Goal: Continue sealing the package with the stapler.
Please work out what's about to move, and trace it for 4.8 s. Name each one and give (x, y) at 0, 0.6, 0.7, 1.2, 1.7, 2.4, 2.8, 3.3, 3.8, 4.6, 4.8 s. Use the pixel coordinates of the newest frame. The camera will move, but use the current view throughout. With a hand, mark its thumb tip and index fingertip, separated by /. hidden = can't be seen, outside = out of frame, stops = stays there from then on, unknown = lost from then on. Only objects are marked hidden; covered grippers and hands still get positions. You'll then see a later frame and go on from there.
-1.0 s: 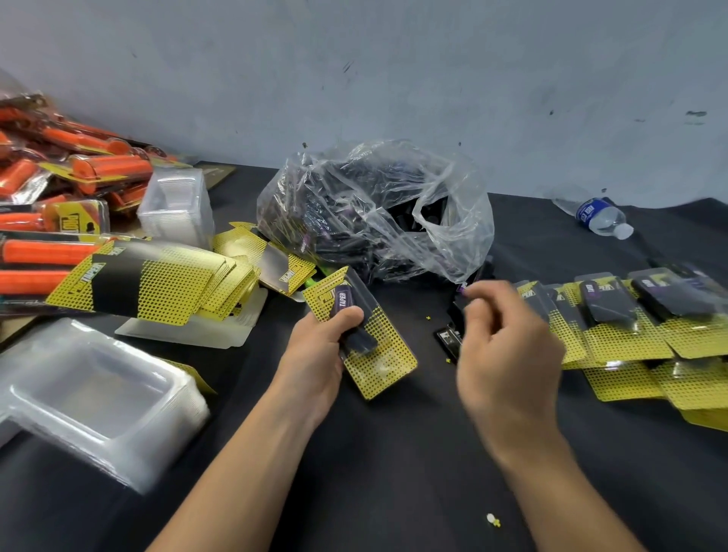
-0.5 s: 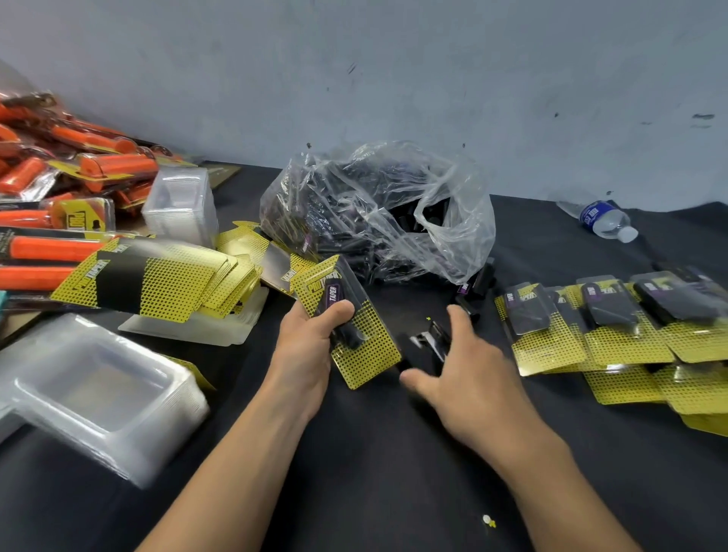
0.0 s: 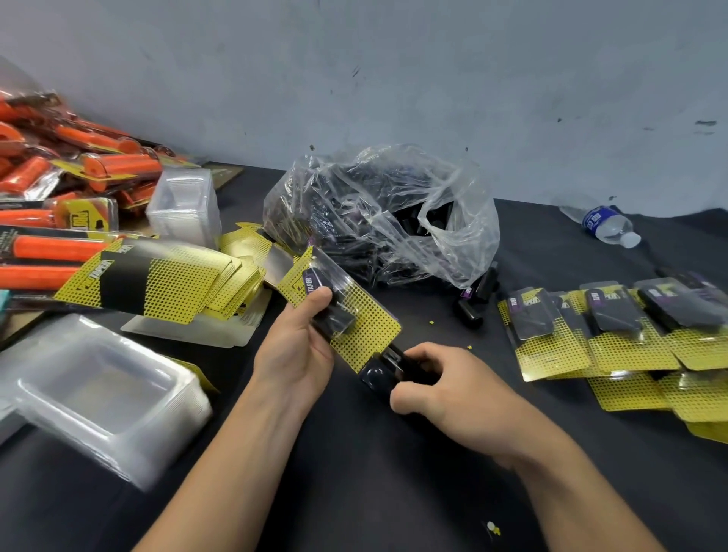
yellow blister package with black item: (339, 310) (338, 307) (338, 308) (354, 306) (352, 306) (334, 318) (355, 326) (412, 271) (410, 277) (411, 288) (407, 293)
black stapler: (400, 381) (402, 389) (402, 389) (404, 398) (404, 398) (451, 380) (456, 386) (462, 393) (468, 400) stops
left hand: (329, 293)/(330, 281) (328, 289)/(330, 274) (328, 291)/(331, 274) (349, 298)/(350, 276) (349, 297)/(349, 275) (332, 298)/(332, 283) (360, 306)/(361, 296) (387, 326)/(391, 310) (397, 332)/(407, 324) (383, 333)/(389, 331) (385, 321)/(400, 310)
right hand: (393, 401)/(390, 377) (399, 411)/(383, 377) (404, 408)/(385, 375) (391, 397)/(379, 363) (387, 394)/(380, 367) (426, 370)/(417, 369) (427, 328)/(423, 323) (428, 330)/(422, 329) (432, 332)/(420, 323) (426, 337)/(428, 348) (438, 338)/(441, 348)

